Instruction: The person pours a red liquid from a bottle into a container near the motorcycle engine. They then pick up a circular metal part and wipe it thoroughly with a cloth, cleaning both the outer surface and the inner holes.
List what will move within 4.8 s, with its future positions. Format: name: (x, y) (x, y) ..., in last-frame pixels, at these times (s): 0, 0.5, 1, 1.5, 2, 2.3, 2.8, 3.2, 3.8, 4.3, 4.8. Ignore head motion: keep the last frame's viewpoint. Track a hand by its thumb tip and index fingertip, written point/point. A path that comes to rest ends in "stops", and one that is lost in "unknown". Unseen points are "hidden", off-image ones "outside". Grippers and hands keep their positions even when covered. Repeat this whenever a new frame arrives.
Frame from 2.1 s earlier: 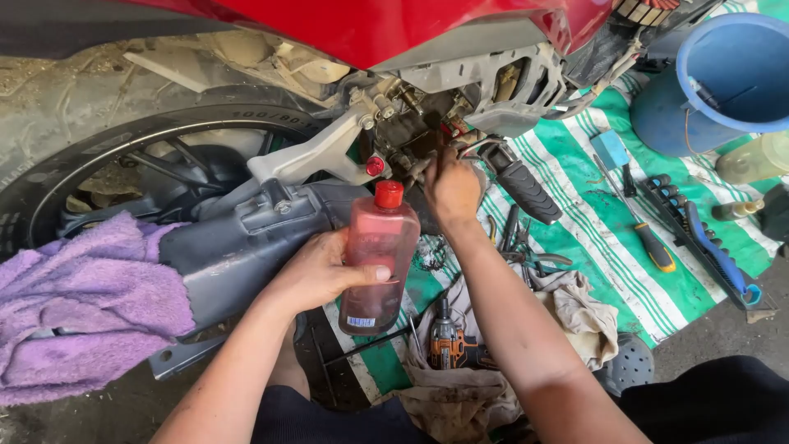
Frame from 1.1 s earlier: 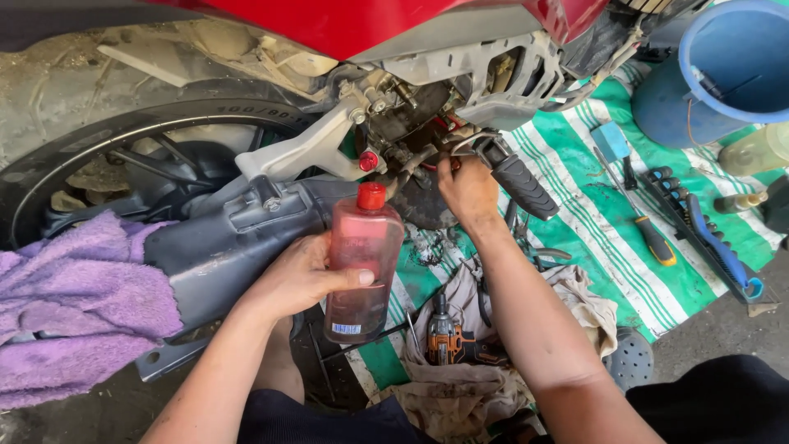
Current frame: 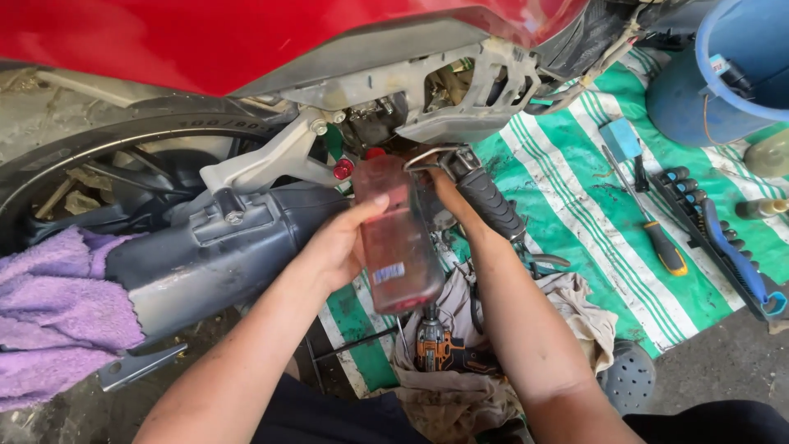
red-capped plastic bottle of red liquid: (394, 232) (405, 236) (399, 285) (405, 279) (398, 232) (401, 225) (399, 288) (400, 297) (387, 291) (384, 292) (376, 293)
small orange-handled brush: hidden hidden (398, 153) (407, 153) (416, 163) (422, 169) (432, 180) (417, 168) (409, 173) (436, 171) (429, 164)
left hand: (385, 197)/(392, 211) (400, 202)/(396, 218) (409, 288)/(402, 274) (414, 277)/(406, 270) (392, 195)/(394, 212) (392, 195)/(388, 210) (408, 302)/(395, 286) (406, 325)/(394, 299) (392, 322)/(381, 294) (387, 323)/(378, 293) (379, 322)/(371, 289)
right hand: (429, 148)/(416, 168) (440, 175)/(437, 193) (398, 158)/(393, 148) (386, 151)/(389, 147) (419, 166)/(406, 159) (428, 168)/(431, 175) (415, 174)/(426, 172) (422, 180)/(426, 185) (399, 180)/(410, 176) (431, 183)/(437, 175) (423, 167)/(425, 159)

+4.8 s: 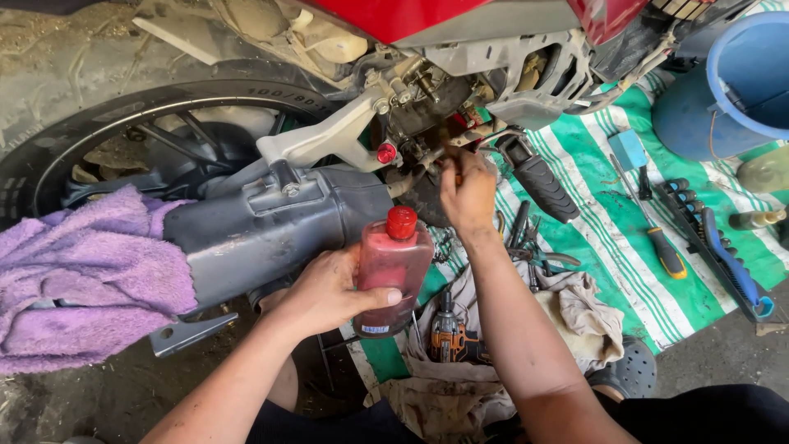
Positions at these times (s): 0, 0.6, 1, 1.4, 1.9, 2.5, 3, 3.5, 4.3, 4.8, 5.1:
red-capped plastic bottle of red liquid: (392, 273) (388, 277) (391, 277) (389, 277) (389, 276) (389, 274) (389, 281) (401, 273) (417, 196) (431, 202) (427, 173)
small orange-handled brush: (451, 158) (464, 173) (455, 166) (460, 165) (484, 168) (466, 150) (455, 159) (463, 164) (473, 190) stops
left hand: (394, 300)/(386, 269) (390, 306)/(383, 274) (391, 308)/(381, 278) (391, 309)/(377, 281) (388, 309)/(374, 282) (386, 307)/(375, 281) (390, 315)/(374, 287) (414, 278)/(406, 269) (427, 172)/(416, 175) (444, 160)/(439, 182) (433, 142)/(419, 155)
right hand: (445, 160)/(447, 153) (455, 166)/(453, 161) (447, 164)/(449, 158) (457, 158)/(455, 156) (478, 164)/(473, 158) (467, 166)/(465, 156) (446, 166)/(451, 158) (459, 173)/(459, 167) (464, 189)/(461, 181) (463, 192)/(461, 184) (459, 191)/(455, 184)

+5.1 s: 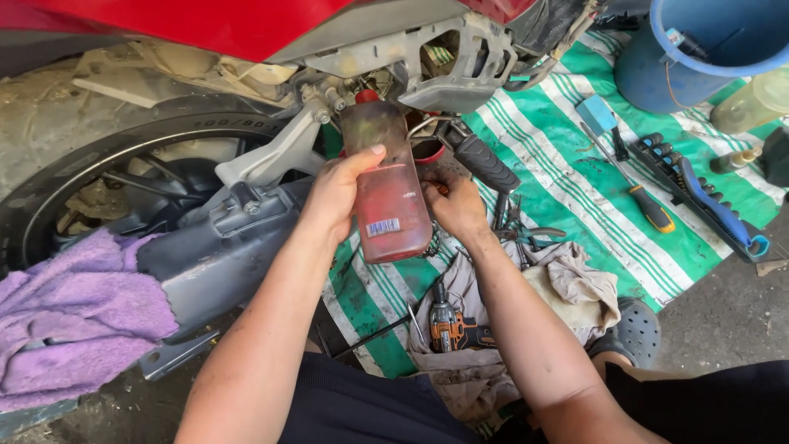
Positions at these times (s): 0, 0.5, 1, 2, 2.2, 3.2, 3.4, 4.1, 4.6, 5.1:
red-capped plastic bottle of red liquid: (385, 179) (396, 234) (380, 202) (378, 291) (377, 287) (372, 284) (372, 286) (372, 284) (372, 285) (365, 282)
small orange-handled brush: (438, 187) (438, 184) (439, 185) (403, 157) (394, 149) (385, 156) (406, 142) (426, 157) (395, 159) (439, 153)
left hand: (381, 149)/(374, 163) (395, 208)/(388, 219) (373, 175)/(370, 190) (378, 310)/(373, 280) (378, 309)/(374, 280) (373, 306)/(367, 278) (372, 308)/(365, 279) (377, 306)/(356, 291) (377, 306)/(358, 290) (366, 310)/(349, 290)
right hand: (426, 187)/(423, 180) (423, 186)/(422, 178) (426, 188)/(423, 176) (401, 162)/(401, 152) (396, 157)/(393, 142) (384, 168)/(385, 152) (404, 148)/(405, 140) (418, 156)/(417, 146) (388, 162)/(389, 150) (433, 161)/(436, 148)

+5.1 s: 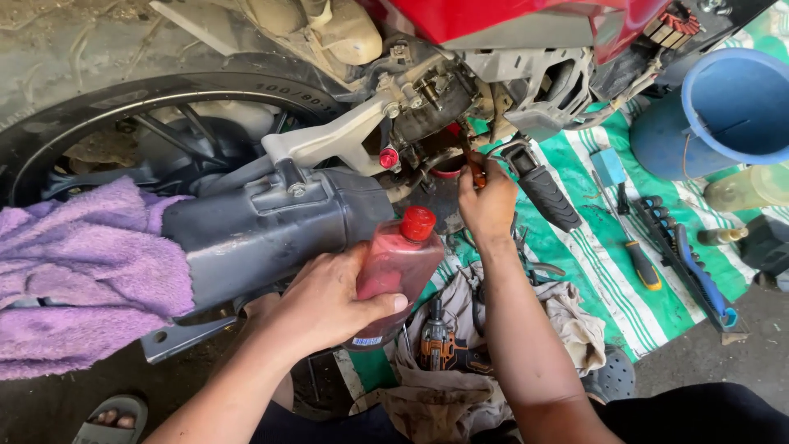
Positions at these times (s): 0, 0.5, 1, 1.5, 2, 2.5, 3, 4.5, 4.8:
red-capped plastic bottle of red liquid: (394, 276) (413, 280) (405, 291) (405, 289) (398, 282) (405, 281) (399, 282) (404, 267) (414, 272)
small orange-handled brush: (473, 164) (456, 115) (441, 130) (439, 136) (454, 131) (465, 122) (458, 151) (469, 150) (476, 193)
left hand: (394, 305)/(373, 282) (410, 314)/(395, 273) (401, 318)/(392, 281) (400, 314)/(396, 274) (395, 302)/(388, 272) (399, 307)/(397, 261) (397, 312)/(386, 276) (402, 294)/(390, 263) (411, 303)/(401, 266)
right hand: (466, 170)/(471, 159) (452, 131)/(454, 108) (433, 128)/(435, 109) (429, 138)/(433, 121) (445, 133)/(453, 111) (460, 130)/(468, 108) (444, 154)/(446, 135) (459, 152)/(463, 157) (466, 204)/(470, 187)

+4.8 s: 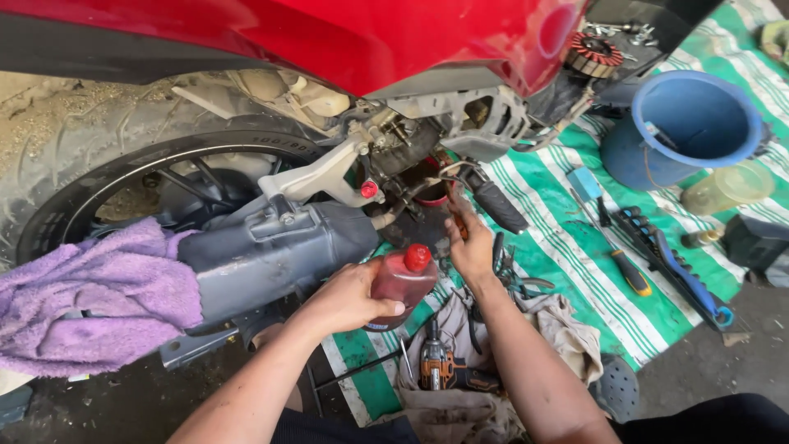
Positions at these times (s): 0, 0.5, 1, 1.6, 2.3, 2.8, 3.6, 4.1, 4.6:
red-capped plastic bottle of red liquid: (402, 285) (417, 338) (394, 340) (413, 354) (501, 324) (630, 324) outside outside outside
small orange-handled brush: (455, 212) (493, 254) (457, 206) (520, 228) (682, 286) (645, 266) outside outside outside
left hand: (401, 312)/(391, 282) (404, 366)/(407, 330) (375, 368)/(385, 323) (391, 381)/(407, 336) (510, 362)/(493, 306) (639, 366)/(619, 292) (499, 230)/(481, 216) (456, 238)/(445, 226) (400, 229)/(394, 211)
right hand: (447, 224)/(450, 208) (485, 265)/(485, 254) (451, 219)/(452, 218) (471, 256)/(466, 249) (669, 370)/(662, 319) (641, 359)/(643, 298) outside outside outside

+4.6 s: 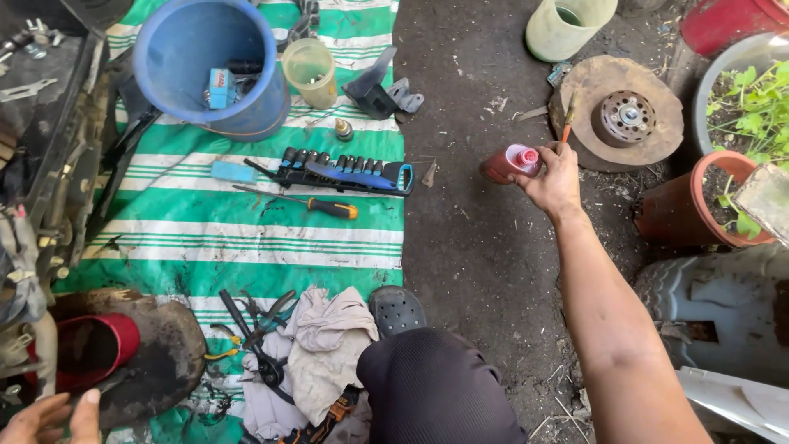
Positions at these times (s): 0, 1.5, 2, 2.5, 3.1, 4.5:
red-capped plastic bottle of red liquid: (509, 164) (468, 171) stops
small orange-handled brush: (567, 126) (533, 59) (326, 50) (444, 71) (560, 91) (58, 38)
left hand: (90, 395)/(54, 396) (134, 384)/(114, 360) (113, 358)/(98, 353) (103, 360)/(86, 361) (114, 357)/(97, 356) (119, 353)/(96, 348)
right hand: (511, 178)/(535, 151) (483, 117)/(486, 98) (346, 95)/(324, 81) unknown

